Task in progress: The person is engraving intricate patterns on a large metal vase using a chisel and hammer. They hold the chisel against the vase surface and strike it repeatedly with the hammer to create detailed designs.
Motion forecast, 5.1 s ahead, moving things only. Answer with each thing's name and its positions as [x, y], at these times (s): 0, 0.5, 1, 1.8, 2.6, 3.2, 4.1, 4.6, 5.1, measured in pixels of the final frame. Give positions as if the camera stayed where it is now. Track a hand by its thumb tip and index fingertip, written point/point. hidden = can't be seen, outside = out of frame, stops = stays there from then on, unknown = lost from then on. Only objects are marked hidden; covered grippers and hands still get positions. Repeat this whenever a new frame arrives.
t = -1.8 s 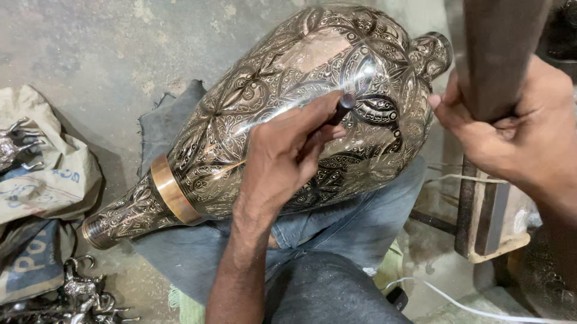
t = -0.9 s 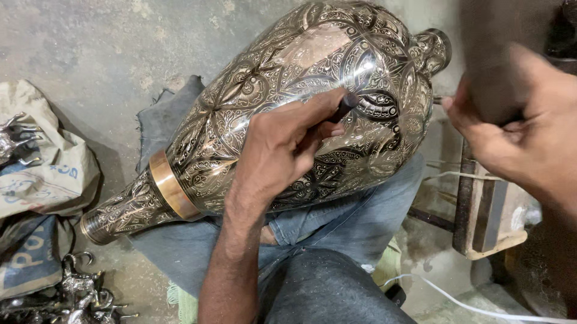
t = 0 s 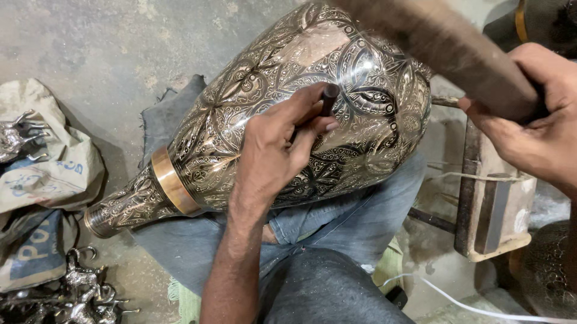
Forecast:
metal chisel: [327, 102] [296, 117] [298, 121] [298, 119] [294, 136] [303, 126] [286, 107] [277, 95] [358, 111]
wooden mallet stick: [442, 50] [410, 54] [362, 53] [320, 41] [319, 104] [307, 92] [340, 105] [394, 62] [407, 88]
left hand: [321, 117]/[326, 91] [305, 127]/[300, 105] [304, 133]/[298, 104] [303, 135]/[299, 119] [301, 130]/[307, 122] [309, 129]/[308, 118] [306, 133]/[316, 125] [296, 113]/[291, 95] [336, 118]/[364, 96]
right hand: [465, 105]/[478, 92] [445, 112]/[461, 84] [457, 83]/[449, 58] [430, 92]/[412, 45] [457, 65]/[461, 33] [449, 101]/[431, 74] [447, 107]/[434, 81] [445, 103]/[455, 84] [459, 129]/[461, 105]

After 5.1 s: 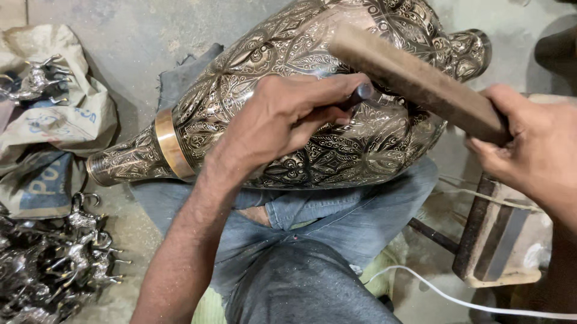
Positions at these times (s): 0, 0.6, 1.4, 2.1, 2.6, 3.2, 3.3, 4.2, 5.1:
metal chisel: [355, 97] [357, 96] [365, 97] [361, 77] [367, 94] [363, 100] [364, 98] [333, 39] [399, 101]
wooden mallet stick: [419, 86] [416, 74] [408, 74] [451, 63] [420, 71] [404, 73] [458, 31] [570, 79] [512, 125]
left hand: [334, 104]/[362, 81] [328, 103]/[355, 89] [348, 112]/[360, 97] [354, 95]/[365, 59] [355, 107]/[373, 79] [349, 110]/[369, 88] [351, 114]/[368, 90] [349, 58]/[354, 46] [383, 115]/[421, 91]
right hand: [469, 135]/[475, 110] [475, 125]/[473, 105] [476, 110]/[473, 92] [475, 126]/[484, 105] [488, 109]/[494, 83] [496, 106]/[496, 69] [483, 103]/[491, 76] [511, 115]/[539, 105] [468, 195]/[501, 159]

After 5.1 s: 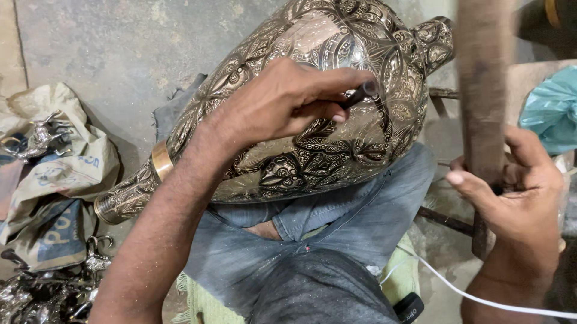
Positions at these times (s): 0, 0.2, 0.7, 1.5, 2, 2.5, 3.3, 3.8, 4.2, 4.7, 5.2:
metal chisel: [359, 95] [362, 101] [361, 105] [368, 109] [369, 110] [367, 114] [357, 103] [356, 103] [357, 101] [358, 109] [363, 113]
wooden mallet stick: [483, 99] [502, 94] [408, 96] [528, 127] [517, 105] [465, 115] [432, 95] [420, 97] [517, 141] [415, 103] [511, 88]
left hand: [348, 109]/[376, 81] [342, 113]/[369, 87] [346, 109]/[369, 93] [343, 104]/[378, 92] [337, 109]/[366, 102] [333, 109]/[377, 97] [342, 112]/[366, 98] [337, 110]/[358, 92] [338, 113]/[359, 89] [339, 114]/[364, 96] [335, 116]/[369, 99]
right hand: [452, 176]/[481, 135] [451, 159]/[480, 136] [452, 138]/[457, 127] [461, 135]/[468, 129] [448, 150]/[462, 155] [469, 139]/[480, 128] [426, 173]/[443, 148] [461, 155]/[454, 140] [454, 157]/[455, 135] [445, 142]/[450, 131] [444, 132]/[453, 130]

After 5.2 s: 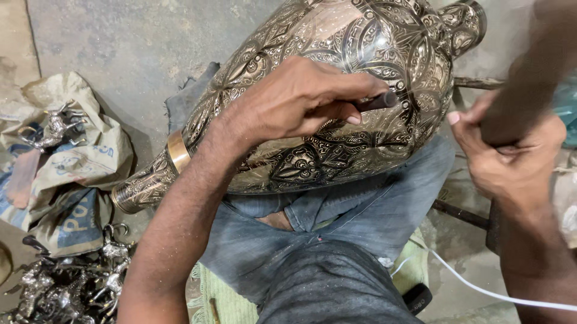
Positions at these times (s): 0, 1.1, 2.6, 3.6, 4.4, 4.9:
metal chisel: [376, 103] [298, 56] [317, 101] [328, 95] [345, 103] [354, 102]
wooden mallet stick: [532, 76] [529, 86] [442, 51] [397, 70] [394, 80] [472, 86]
left hand: [347, 106]/[383, 88] [305, 74]/[301, 43] [316, 113]/[321, 88] [316, 106]/[330, 99] [329, 113]/[346, 90] [334, 113]/[361, 94]
right hand: [459, 123]/[469, 121] [471, 148]/[494, 131] [420, 83]/[422, 68] [437, 99]/[437, 67] [462, 121]/[450, 85] [454, 119]/[447, 82]

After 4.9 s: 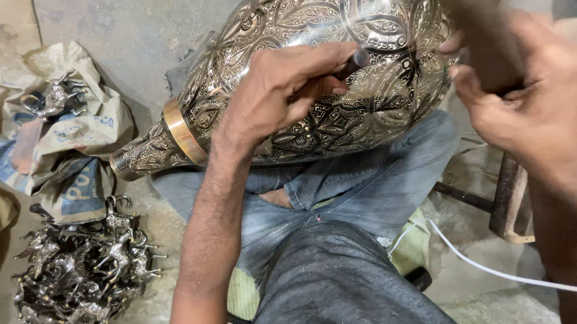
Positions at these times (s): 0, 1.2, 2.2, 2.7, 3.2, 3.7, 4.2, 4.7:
metal chisel: [352, 65] [363, 75] [349, 55] [340, 23] [381, 98] [379, 99] [381, 106] [382, 112]
wooden mallet stick: [487, 43] [532, 47] [447, 58] [510, 140] [465, 113] [465, 80] [472, 138] outside
left hand: [330, 79]/[358, 54] [340, 84]/[367, 57] [326, 63]/[345, 56] [337, 60]/[350, 10] [364, 102]/[393, 93] [361, 106]/[393, 91] [363, 117]/[384, 101] [364, 120]/[372, 105]
right hand: [463, 84]/[458, 39] [462, 97]/[469, 86] [473, 111]/[483, 96] [428, 157]/[451, 149] [434, 176]/[445, 166] [460, 147]/[477, 133] [441, 144]/[465, 145] [448, 133]/[464, 133]

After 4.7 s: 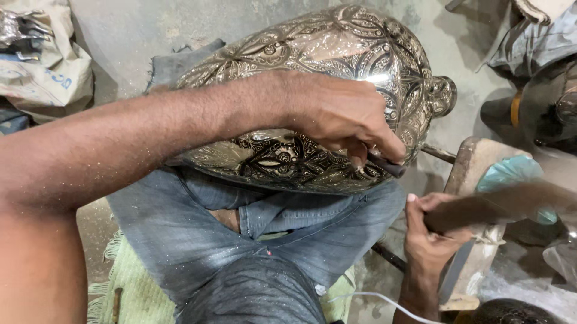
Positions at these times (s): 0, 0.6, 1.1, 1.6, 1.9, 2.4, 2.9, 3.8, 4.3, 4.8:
metal chisel: [385, 165] [383, 166] [383, 168] [386, 155] [386, 153] [384, 158] [384, 165] [382, 166] [382, 164] [391, 152]
wooden mallet stick: [496, 205] [434, 193] [500, 238] [422, 173] [419, 160] [430, 163] [498, 204] [505, 217] [503, 235] [422, 162]
left hand: [369, 167]/[377, 157] [368, 172]/[378, 161] [367, 170]/[381, 163] [372, 153]/[384, 154] [369, 152]/[400, 152] [370, 154]/[394, 157] [374, 165]/[379, 162] [372, 166]/[386, 166] [371, 162]/[374, 162] [375, 151]/[399, 151]
right hand: [406, 196]/[420, 199] [417, 207]/[429, 207] [423, 214]/[433, 216] [400, 213]/[415, 208] [403, 205]/[414, 196] [408, 189]/[418, 188] [416, 194]/[442, 181] [416, 199]/[425, 202] [414, 204]/[433, 206] [400, 212]/[418, 199]

